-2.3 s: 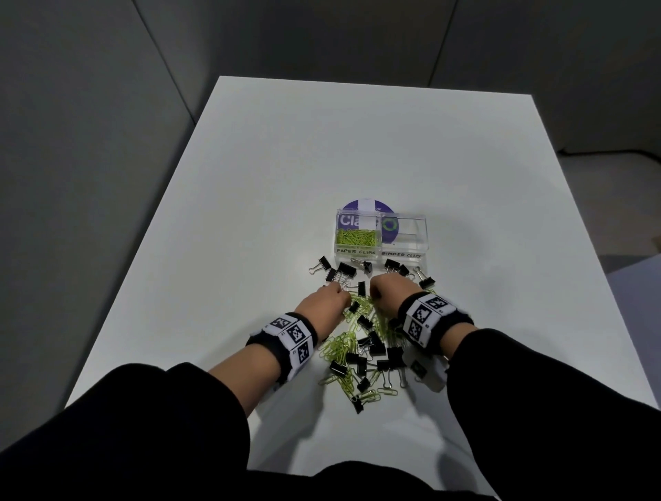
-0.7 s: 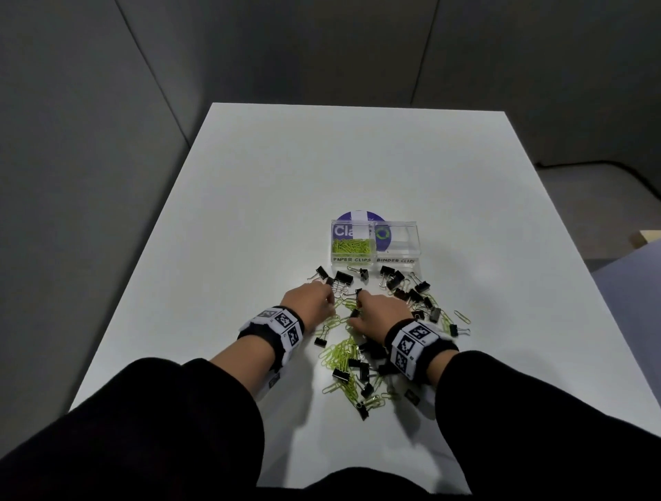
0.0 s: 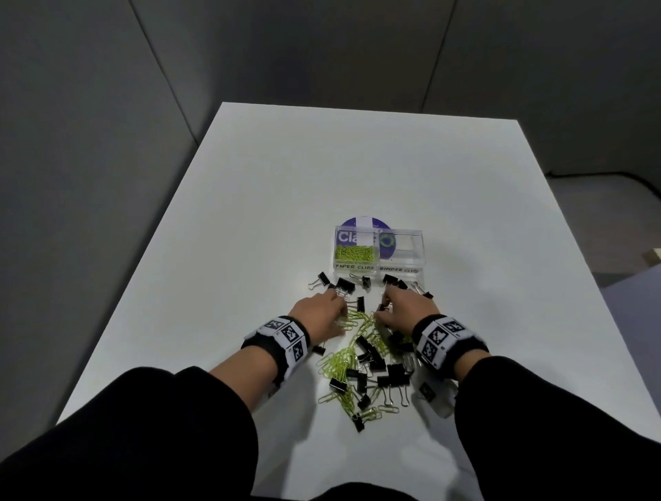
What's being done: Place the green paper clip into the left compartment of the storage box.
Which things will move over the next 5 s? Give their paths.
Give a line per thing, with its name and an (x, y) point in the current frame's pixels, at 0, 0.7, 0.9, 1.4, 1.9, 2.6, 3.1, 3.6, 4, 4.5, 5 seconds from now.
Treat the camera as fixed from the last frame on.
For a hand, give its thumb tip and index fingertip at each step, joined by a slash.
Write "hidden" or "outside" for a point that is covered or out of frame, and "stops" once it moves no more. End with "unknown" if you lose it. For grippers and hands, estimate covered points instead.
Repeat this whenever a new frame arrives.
bunch of green paper clips: hidden hidden hidden hidden hidden hidden (325, 334) (331, 330) (334, 324) (330, 298) (329, 232)
bunch of green paper clips: hidden hidden hidden hidden hidden hidden hidden (353, 327) (356, 329) (365, 301) (348, 244)
left hand: (347, 328)/(344, 310) (364, 326)/(364, 307) (372, 316)/(371, 306) (324, 303)/(335, 308) (318, 323)/(326, 306) (323, 316)/(322, 313) (312, 306)/(312, 315) (336, 334)/(318, 322) (333, 328)/(321, 329) (330, 301)/(326, 299) (330, 231)/(324, 235)
right hand: (374, 311)/(385, 303) (376, 313)/(381, 314) (376, 309)/(380, 315) (384, 298)/(390, 289) (354, 331)/(363, 307) (355, 323)/(360, 321) (363, 308)/(355, 296) (354, 327)/(361, 315) (360, 325)/(362, 320) (359, 300)/(364, 300) (351, 237)/(348, 229)

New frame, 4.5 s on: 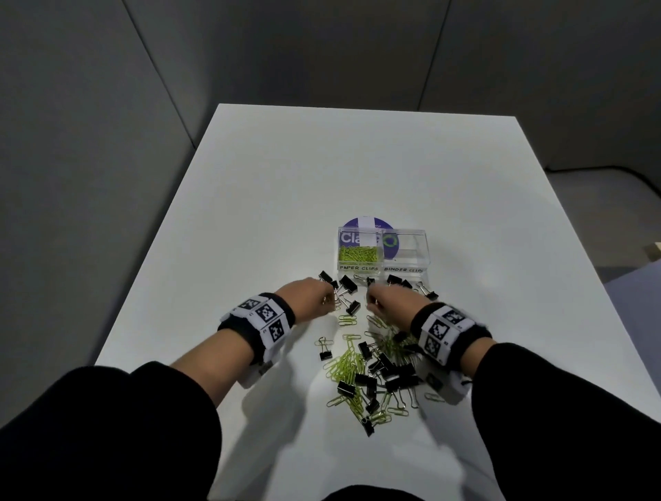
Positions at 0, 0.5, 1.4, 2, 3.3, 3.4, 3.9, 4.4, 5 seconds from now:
bunch of green paper clips: (336, 301) (333, 235) hidden hidden hidden hidden hidden hidden hidden
bunch of green paper clips: (371, 303) (352, 245) hidden hidden hidden hidden hidden hidden hidden
left hand: (335, 304)/(331, 301) (334, 233)/(327, 237) (338, 301)/(343, 294) (349, 329)/(355, 316) (340, 332)/(341, 324) (343, 341)/(347, 326) (349, 334)/(346, 329) (334, 317)/(331, 319) (329, 365)/(324, 343)
right hand: (365, 303)/(369, 302) (355, 239)/(351, 231) (372, 245)/(359, 238) (382, 316)/(378, 310) (369, 324)/(368, 319) (367, 321)/(367, 315) (383, 312)/(384, 314) (388, 314)/(386, 315) (397, 314)/(395, 319)

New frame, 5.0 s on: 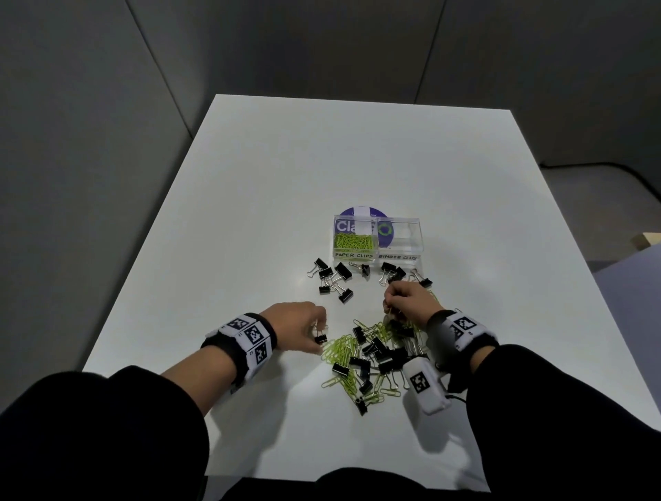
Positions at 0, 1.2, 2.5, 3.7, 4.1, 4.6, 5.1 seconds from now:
small black binder clip: (320, 338) (332, 309) stops
black binder clip: (359, 335) (367, 305) stops
left hand: (324, 347)/(320, 327) (352, 346)/(320, 339) (328, 309)/(322, 313) (309, 303)/(302, 315) (300, 321)/(277, 325) (321, 317)/(315, 316) (329, 325)/(321, 317)
right hand: (391, 299)/(389, 303) (361, 311)/(357, 291) (356, 333)/(368, 323) (346, 317)/(363, 329) (337, 341)/(357, 338) (351, 324)/(366, 302) (341, 328)/(347, 315)

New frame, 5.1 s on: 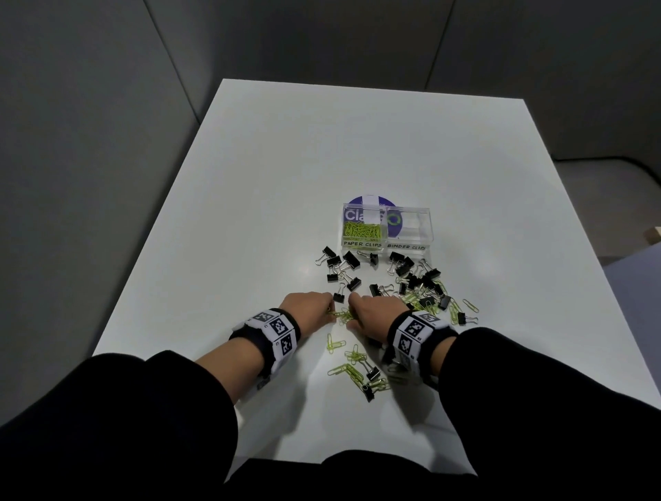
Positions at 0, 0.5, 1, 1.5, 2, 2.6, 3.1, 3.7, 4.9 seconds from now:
bunch of green paper clips: (335, 315) (331, 293) (336, 211) (373, 228) hidden hidden hidden hidden hidden
bunch of green paper clips: (349, 316) (370, 295) (359, 217) hidden hidden hidden hidden hidden hidden
black binder clip: hidden hidden hidden hidden hidden (370, 314) (371, 311) (341, 266) hidden
black binder clip: hidden hidden hidden hidden hidden (429, 325) (425, 320) (432, 274) hidden
left hand: (337, 312)/(329, 304) (334, 293)/(330, 292) (336, 210)/(332, 210) (371, 226)/(376, 221) (385, 299)/(397, 287) (361, 285)/(375, 275) (374, 318)/(384, 301) (346, 270)/(351, 255) (390, 297)/(397, 293)
right hand: (349, 315)/(355, 303) (369, 295)/(372, 298) (357, 217)/(354, 212) (421, 243)/(418, 245) (445, 311)/(441, 294) (435, 317)/(428, 304) (421, 325)/(422, 311) (440, 268)/(438, 269) (411, 284)/(404, 273)

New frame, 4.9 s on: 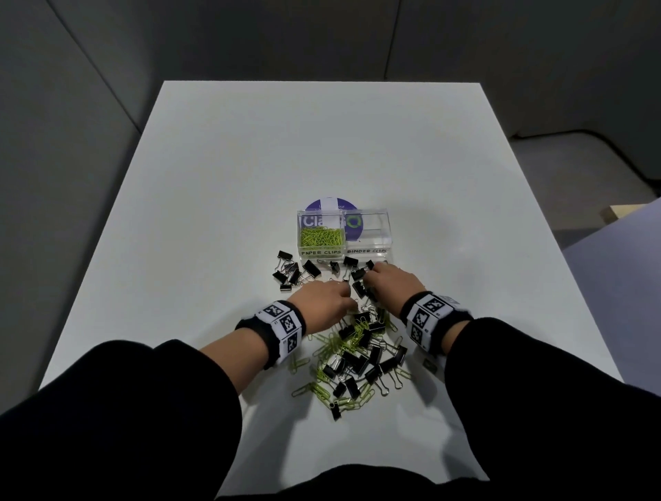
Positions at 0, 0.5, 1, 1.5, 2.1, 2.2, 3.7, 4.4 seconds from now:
black binder clip: (346, 332) (346, 332) (340, 327) (325, 300) (321, 296) stops
left hand: (352, 307)/(360, 301) (330, 343)/(328, 332) (338, 327)/(342, 309) (327, 303)/(325, 287) (329, 370)/(337, 335) (328, 364)/(335, 336) (348, 361)/(358, 336) (355, 369)/(364, 342)
right hand: (374, 290)/(367, 279) (371, 291)/(369, 289) (368, 289)/(367, 287) (359, 317)/(354, 312) (364, 342)/(357, 329) (364, 342)/(359, 331) (383, 329)/(365, 305) (369, 388)/(368, 351)

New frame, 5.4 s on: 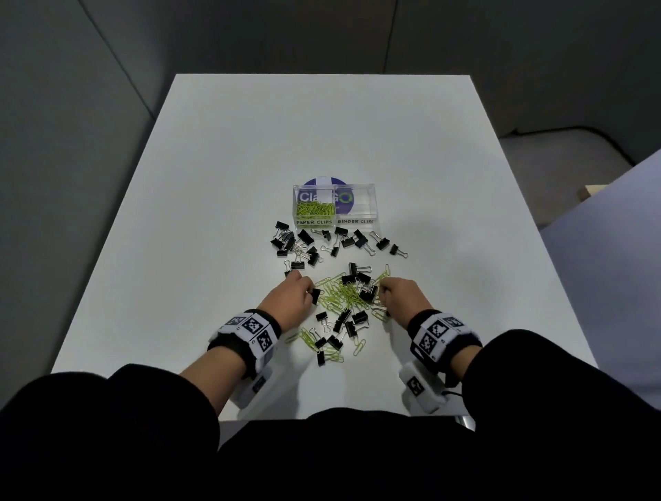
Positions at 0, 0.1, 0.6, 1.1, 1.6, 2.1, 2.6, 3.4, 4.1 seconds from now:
black binder clip: (360, 317) (360, 317) (359, 318) (360, 304) (362, 292) stops
black binder clip: (351, 329) (351, 329) (351, 329) (351, 329) (351, 329) (351, 331) (356, 318) (362, 265) hidden
left hand: (309, 288)/(312, 286) (302, 292)/(304, 291) (318, 291)/(308, 300) (329, 320)/(331, 304) (325, 315)/(325, 304) (321, 317)/(319, 308) (324, 353)/(323, 337) (305, 264)/(300, 267) (317, 251)/(320, 242)
right hand: (387, 289)/(384, 302) (386, 280)/(387, 295) (352, 309)/(366, 306) (351, 311)/(362, 306) (371, 306)/(371, 301) (348, 338)/(352, 317) (350, 328)/(352, 312) (362, 270)/(358, 255) (368, 250)/(365, 235)

